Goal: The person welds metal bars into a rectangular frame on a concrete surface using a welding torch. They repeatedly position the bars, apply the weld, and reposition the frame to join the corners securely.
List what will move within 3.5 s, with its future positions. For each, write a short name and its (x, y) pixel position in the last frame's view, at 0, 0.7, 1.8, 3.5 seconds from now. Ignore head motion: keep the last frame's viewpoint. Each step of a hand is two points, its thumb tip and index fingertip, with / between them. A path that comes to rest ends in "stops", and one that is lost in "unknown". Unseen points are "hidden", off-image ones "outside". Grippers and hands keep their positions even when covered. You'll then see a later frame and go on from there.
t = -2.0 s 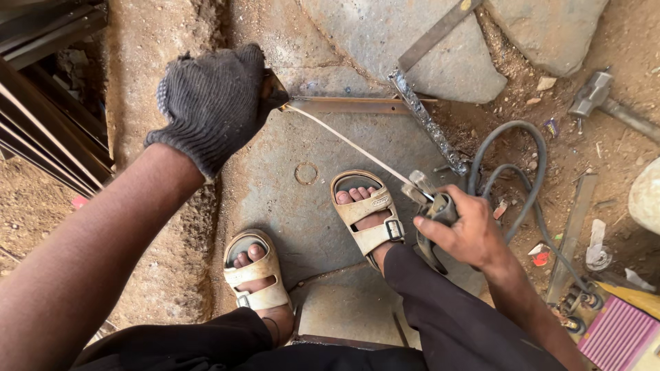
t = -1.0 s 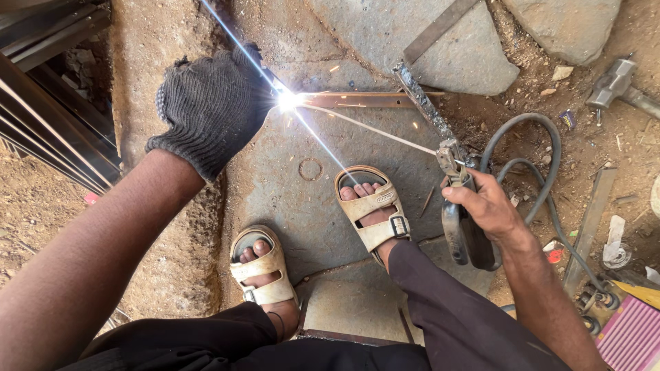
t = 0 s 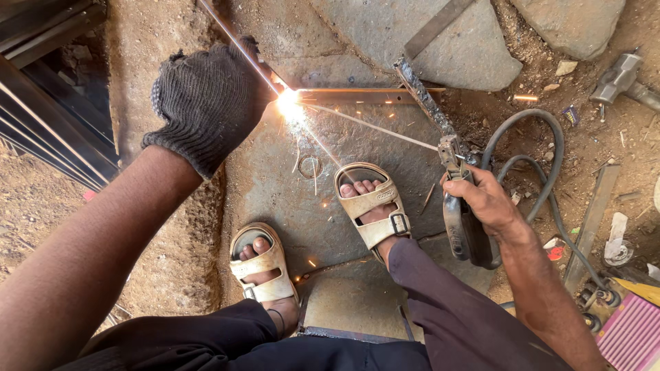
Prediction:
L-shaped angle iron frame piece: (311, 96) (289, 109) (315, 113) (311, 114)
welding electrode holder with rod: (461, 183) (469, 211) (424, 234) (469, 235)
left hand: (270, 85)/(249, 83) (269, 73)/(243, 74) (291, 43)/(283, 36) (307, 30)/(294, 28)
right hand: (449, 185)/(443, 187) (455, 229)/(458, 209) (406, 246)/(426, 223) (450, 249)/(463, 226)

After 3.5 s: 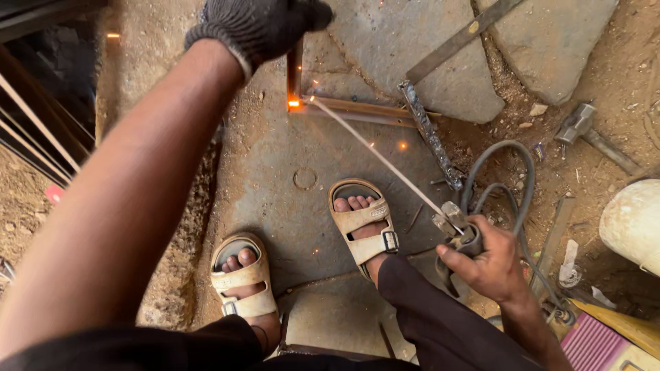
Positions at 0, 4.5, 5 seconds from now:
welding electrode holder with rod: (463, 235) (426, 233) (431, 234)
right hand: (445, 248)/(456, 226) (410, 236)/(420, 219) (411, 240)/(420, 221)

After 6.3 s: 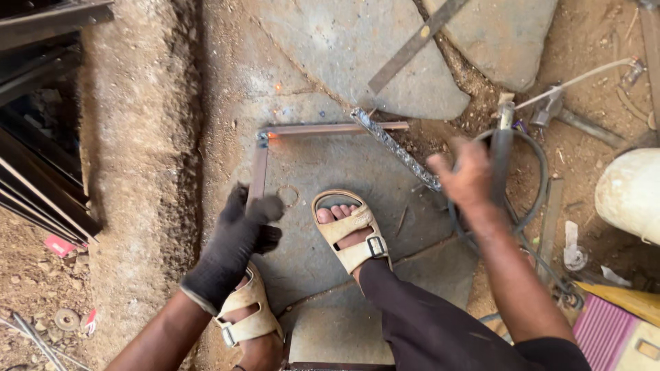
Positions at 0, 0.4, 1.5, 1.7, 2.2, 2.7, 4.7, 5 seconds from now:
L-shaped angle iron frame piece: (278, 132) (284, 123) outside outside outside outside outside outside
welding electrode holder with rod: (501, 149) (500, 113) stops
spatter-covered metal grounding bar: (397, 150) (392, 133) (368, 133) stops
left hand: (272, 197)/(264, 191) (295, 205)/(288, 214) outside outside outside outside outside (71, 72)/(80, 80)
right hand: (434, 162)/(456, 144) (402, 161)/(416, 149) (435, 179)/(471, 149) (431, 170)/(465, 141) (428, 168)/(456, 143) (428, 169)/(459, 142) (426, 174)/(453, 150) (414, 159)/(438, 128)

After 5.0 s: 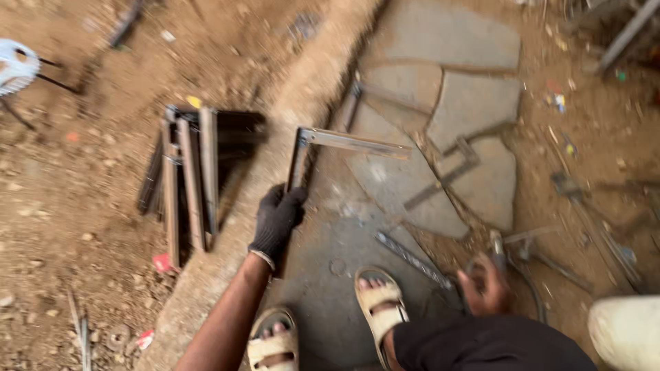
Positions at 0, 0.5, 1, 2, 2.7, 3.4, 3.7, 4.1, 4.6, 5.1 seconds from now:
L-shaped angle iron frame piece: (307, 137) (389, 188) (406, 234) (369, 198) (360, 203) (365, 199) (365, 204) (360, 204) (363, 205) (364, 196)
welding electrode holder with rod: (499, 258) (499, 258) (499, 258) (499, 258) (499, 258) (499, 258) (499, 258) (499, 258) (540, 258) (503, 267)
spatter-covered metal grounding bar: (415, 260) (415, 260) (415, 260) (415, 260) (424, 247) (435, 246) (429, 240) (440, 228) (447, 238) (447, 238)
left hand: (303, 187)/(300, 191) (369, 228)/(348, 205) (380, 259)/(369, 239) (360, 230)/(364, 238) (353, 233)/(343, 234) (347, 255)/(340, 235) (345, 256)/(339, 239) (351, 256)/(336, 240) (352, 257)/(338, 241) (353, 264)/(336, 243)
right hand: (462, 275)/(480, 256) (436, 272)/(451, 257) (445, 283)/(459, 267) (446, 280)/(460, 265) (431, 279)/(445, 262) (453, 275)/(471, 262) (438, 265)/(448, 257) (440, 255)/(466, 238) (526, 269)/(555, 268) (520, 281)/(510, 270)

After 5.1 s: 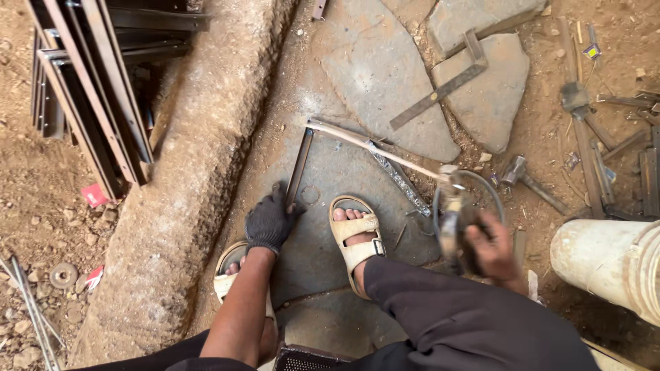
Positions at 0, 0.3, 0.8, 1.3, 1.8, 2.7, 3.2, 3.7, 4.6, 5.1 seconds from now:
welding electrode holder with rod: (454, 216) (426, 223) (410, 221) (404, 226) (413, 222) (405, 237) (411, 226) (387, 239) (411, 220) (410, 216)
left hand: (297, 207)/(278, 182) (295, 213)/(277, 183) (291, 214)/(279, 186) (293, 215)/(278, 185) (293, 217)/(281, 188) (286, 215)/(279, 197) (290, 215)/(278, 197) (291, 214)/(282, 195) (297, 218)/(283, 189) (297, 215)/(286, 188)
right hand: (468, 228)/(460, 215) (425, 240)/(424, 224) (398, 237)/(400, 222) (388, 242)/(394, 224) (400, 241)/(396, 229) (384, 260)/(401, 238) (384, 252)/(397, 235) (369, 264)/(389, 240) (391, 242)/(393, 225) (396, 242)/(393, 227)

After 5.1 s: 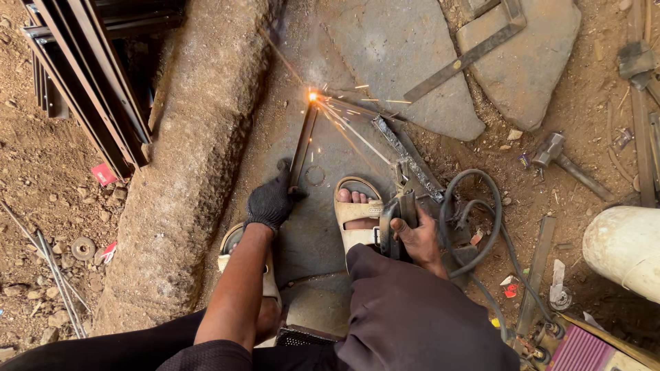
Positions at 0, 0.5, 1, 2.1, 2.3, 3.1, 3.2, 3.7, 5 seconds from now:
L-shaped angle iron frame piece: (312, 103) (317, 105) (317, 103) (317, 100) (316, 100) (320, 98) (320, 99) (326, 114) (329, 104)
welding electrode holder with rod: (406, 202) (414, 198) (418, 201) (406, 210) (401, 211) (398, 218) (398, 217) (401, 215) (406, 209)
left hand: (295, 189)/(285, 160) (292, 193)/(287, 160) (288, 195)/(288, 161) (294, 194)/(290, 163) (293, 194)/(291, 161) (306, 188)/(294, 158) (308, 188)/(295, 159) (308, 181)/(303, 162) (312, 186)/(307, 163)
right hand: (395, 225)/(395, 208) (405, 222)/(402, 206) (408, 226)/(406, 214) (389, 233)/(404, 211) (385, 236)/(404, 210) (384, 242)/(412, 215) (383, 240)/(412, 212) (386, 237)/(411, 208) (395, 234)/(423, 202)

